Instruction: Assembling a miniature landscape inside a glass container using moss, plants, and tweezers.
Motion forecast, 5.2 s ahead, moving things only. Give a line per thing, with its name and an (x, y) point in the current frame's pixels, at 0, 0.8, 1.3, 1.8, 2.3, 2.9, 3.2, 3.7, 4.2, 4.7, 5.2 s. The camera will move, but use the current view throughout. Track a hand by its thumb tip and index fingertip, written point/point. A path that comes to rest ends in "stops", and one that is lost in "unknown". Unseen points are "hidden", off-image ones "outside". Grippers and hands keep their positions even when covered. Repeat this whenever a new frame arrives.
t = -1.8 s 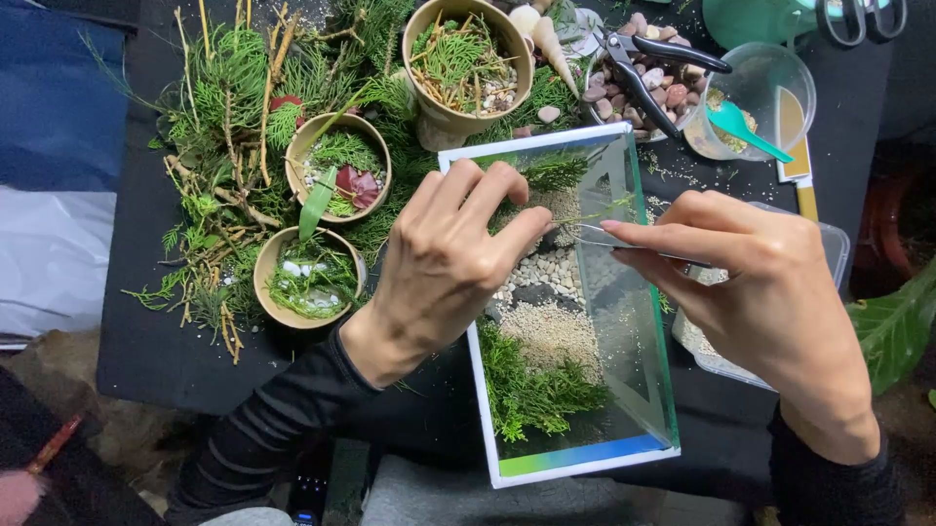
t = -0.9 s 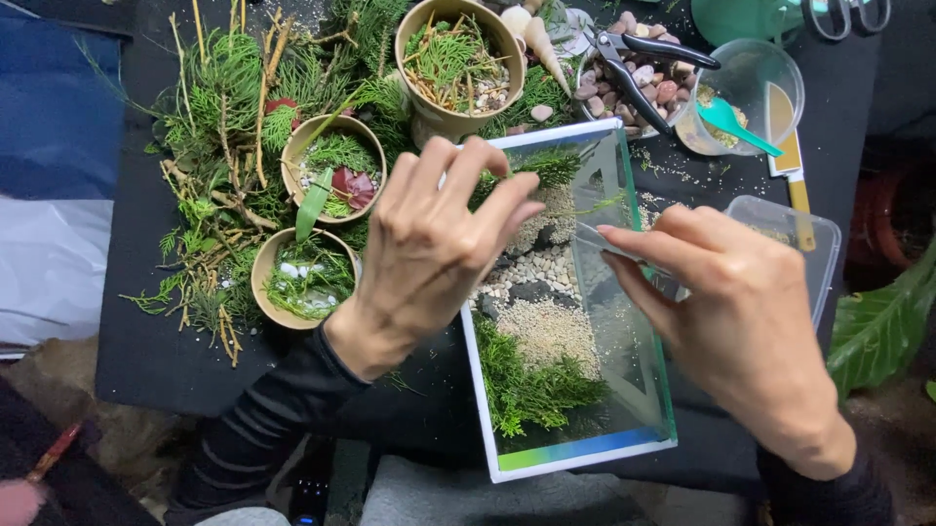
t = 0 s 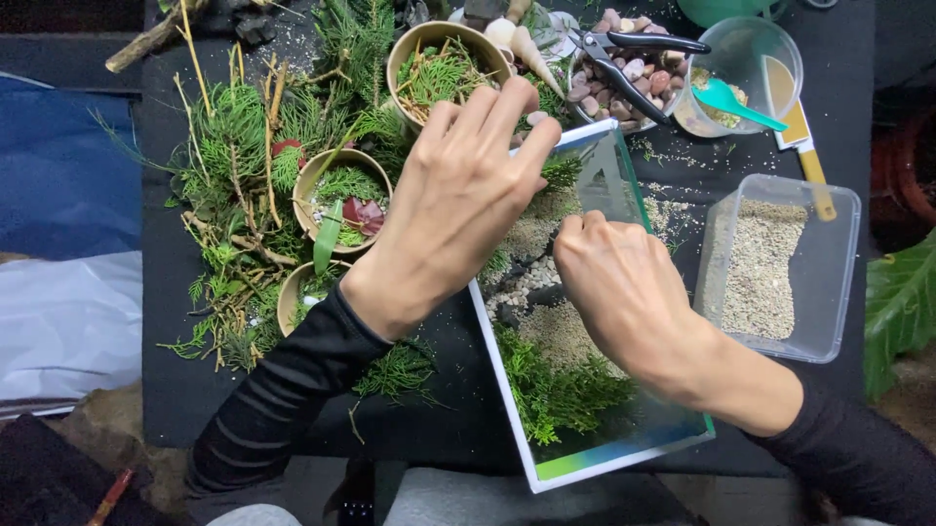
left hand: (510, 143)/(530, 127) (497, 168)/(531, 138) (498, 170)/(529, 141) (502, 168)/(528, 140) (499, 169)/(527, 141) (494, 172)/(526, 132) (494, 170)/(527, 129) (495, 170)/(528, 130) (494, 169)/(527, 126) (516, 180)/(527, 122) (504, 164)/(458, 108)
right hand: (614, 254)/(589, 251) (592, 234)/(577, 237) (584, 227)/(575, 234) (581, 222)/(573, 229) (578, 219)/(575, 237) (586, 225)/(582, 241) (584, 224)/(582, 243) (577, 224)/(581, 246) (576, 223)/(579, 245) (619, 256)/(600, 269) (693, 310)/(700, 278)

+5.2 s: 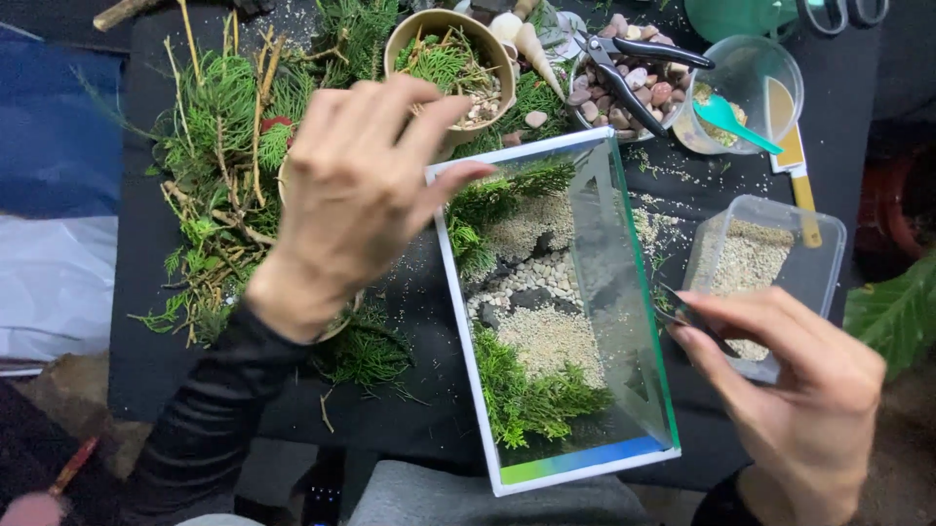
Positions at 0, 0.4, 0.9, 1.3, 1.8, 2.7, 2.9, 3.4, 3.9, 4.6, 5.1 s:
curved metal tweezers: (689, 321) (671, 322) (668, 306) (671, 302) (669, 304) hidden hidden hidden hidden (667, 309) (744, 299)
left hand: (497, 163)/(454, 102) (315, 248)/(299, 217) (271, 316)/(258, 303) (271, 319)/(262, 324) (271, 277)/(262, 278) (235, 308)/(244, 301) (238, 301)/(257, 311) (231, 296)/(252, 298) (248, 286)/(278, 277) (207, 279)/(246, 264) (306, 190)/(334, 186)
right hand: (674, 327)/(684, 296) (668, 331)/(678, 313) (665, 317)/(676, 300) (669, 316)/(678, 301) (666, 319)/(674, 301) (659, 318)/(666, 302) (652, 319)/(663, 301) (648, 320)/(659, 301) (642, 321)/(655, 302) (665, 319)/(674, 305) (718, 301)/(750, 292)

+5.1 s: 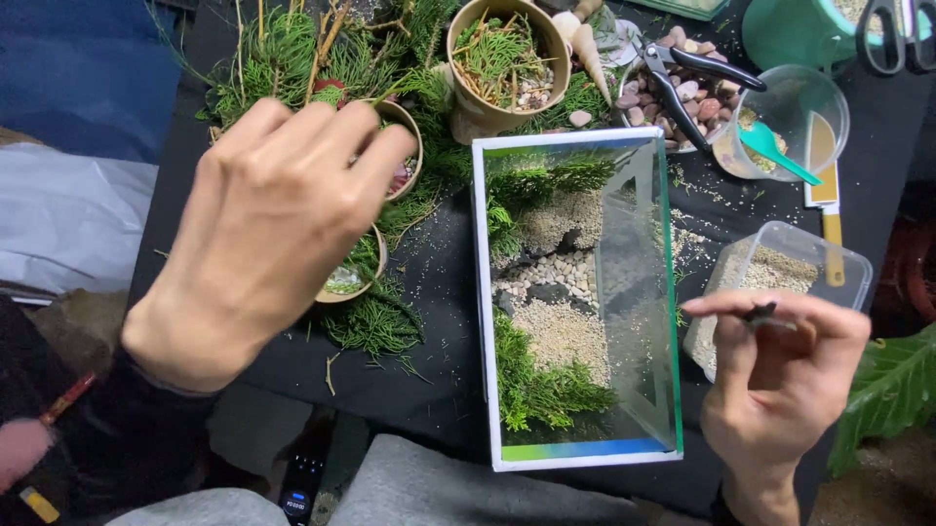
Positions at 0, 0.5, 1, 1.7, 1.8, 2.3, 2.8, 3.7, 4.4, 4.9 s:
curved metal tweezers: (760, 314) (630, 191) (671, 180) (670, 225) (683, 223) (758, 210) (649, 222) (694, 196) (683, 202) (696, 269)
leafy green sprig: hidden hidden (574, 160) (596, 183) (599, 176) hidden hidden (610, 183) (601, 187) (632, 201)
left hand: (352, 144)/(380, 144) (562, 76)/(551, 127) (565, 65)/(591, 75) (580, 134)/(564, 150) (571, 125)/(554, 152) (578, 142)/(553, 164) (599, 165)/(594, 151) (597, 181)/(551, 184) (561, 153)/(553, 161) (576, 167)/(570, 180)
right hand: (734, 314)/(768, 308) (543, 206)/(574, 165) (570, 182)/(581, 165) (610, 190)/(613, 181) (624, 187)/(627, 178) (693, 196)/(714, 146) (590, 208)/(611, 199) (584, 207)/(599, 193) (607, 216)/(629, 127) (668, 274)/(661, 242)

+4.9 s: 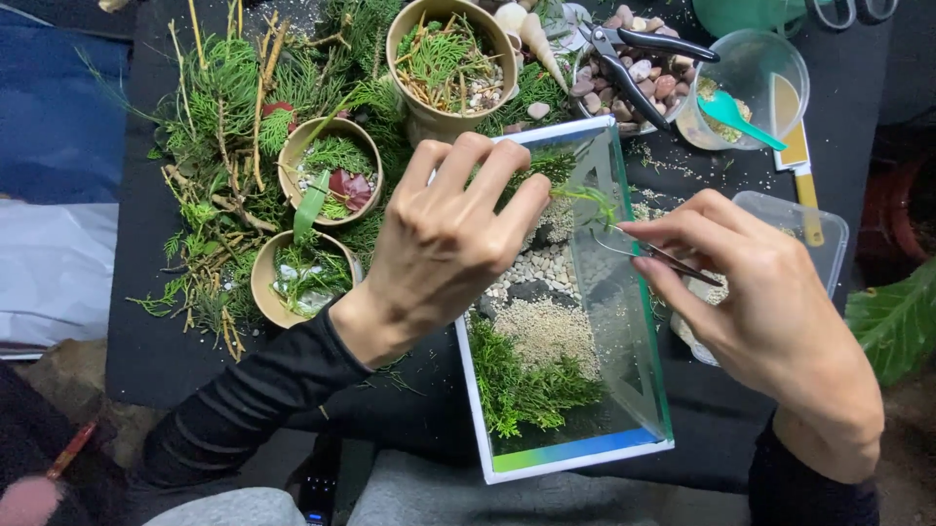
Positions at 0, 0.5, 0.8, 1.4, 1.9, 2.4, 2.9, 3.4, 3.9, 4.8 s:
white-rimmed glass tank: (560, 300) (560, 300) (560, 300) (560, 300) (560, 300) (549, 301) (538, 305) stops
curved metal tweezers: (663, 257) (660, 240) (657, 246) (654, 247) hidden hidden hidden (575, 280) (562, 257) (538, 260)
leafy green sprig: (588, 199) (603, 216) (599, 223) (594, 220) (676, 276) (566, 398) (607, 349) (532, 258) (511, 221) (497, 221)
left hand: (527, 170)/(523, 184) (530, 184)/(536, 205) (536, 190)/(540, 206) (538, 194)/(541, 204) (557, 200)/(540, 150) (515, 171)/(502, 123) (470, 165)/(431, 136) (486, 174)/(470, 151) (462, 216)/(466, 199) (466, 221)/(461, 208)
right hand: (636, 266)/(625, 234) (637, 245)/(632, 215) (639, 252)/(628, 214) (634, 246)/(624, 214) (694, 302)/(703, 274) (571, 390)/(578, 375) (607, 343)/(618, 327) (545, 282)/(545, 255) (543, 256)/(539, 231) (535, 265)/(527, 230)

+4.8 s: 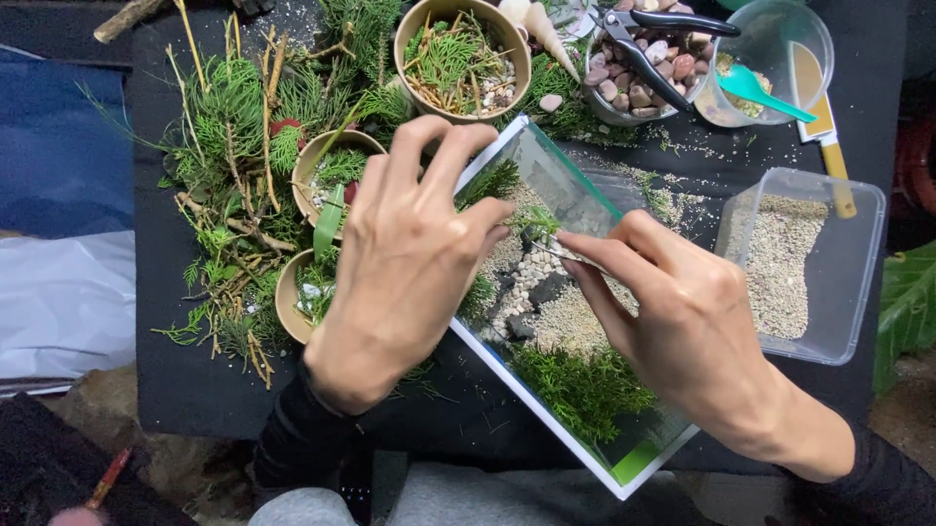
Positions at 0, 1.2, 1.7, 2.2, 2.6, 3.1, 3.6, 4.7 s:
left hand: (499, 225)/(493, 211) (450, 221)/(464, 196) (453, 220)/(466, 201) (455, 223)/(460, 221) (454, 229)/(464, 234) (451, 222)/(467, 223) (458, 221)/(470, 212) (463, 225)/(453, 250)
right hand: (575, 264)/(566, 229) (576, 244)/(546, 237) (558, 239)/(540, 229) (559, 239)/(536, 230) (552, 241)/(536, 234) (546, 242)/(532, 227) (540, 243)/(528, 225) (545, 242)/(534, 231)

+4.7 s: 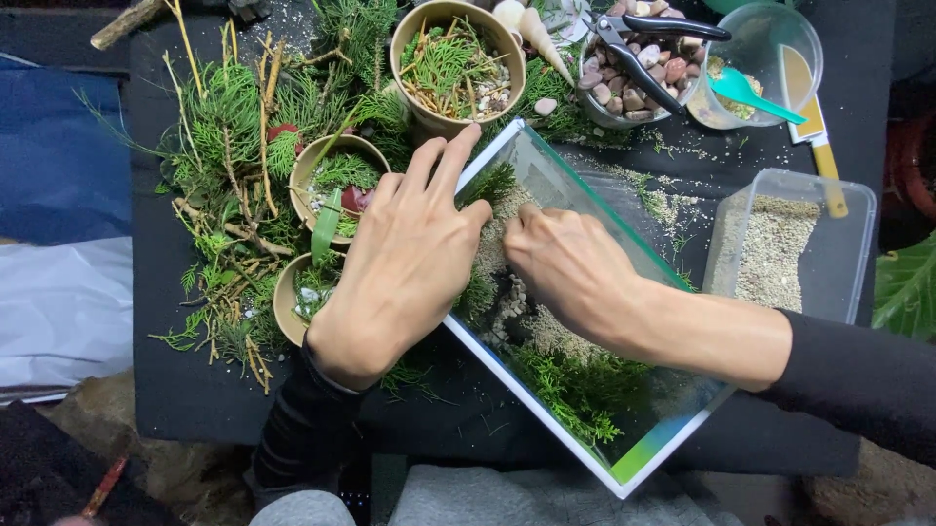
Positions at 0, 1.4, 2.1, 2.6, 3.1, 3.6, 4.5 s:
curved metal tweezers: hidden hidden hidden hidden (622, 263) (636, 307) hidden
left hand: (463, 224)/(452, 249) (465, 218)/(452, 245) (462, 222)/(452, 246) (462, 220)/(455, 241) (458, 209)/(462, 202) (493, 193)/(508, 157) (467, 194)/(517, 121)
right hand: (543, 241)/(532, 230) (544, 236)/(535, 233) (559, 240)/(542, 234) (561, 237)/(533, 224) (631, 285)/(616, 248) (620, 320)/(621, 285) (545, 229)/(543, 224)

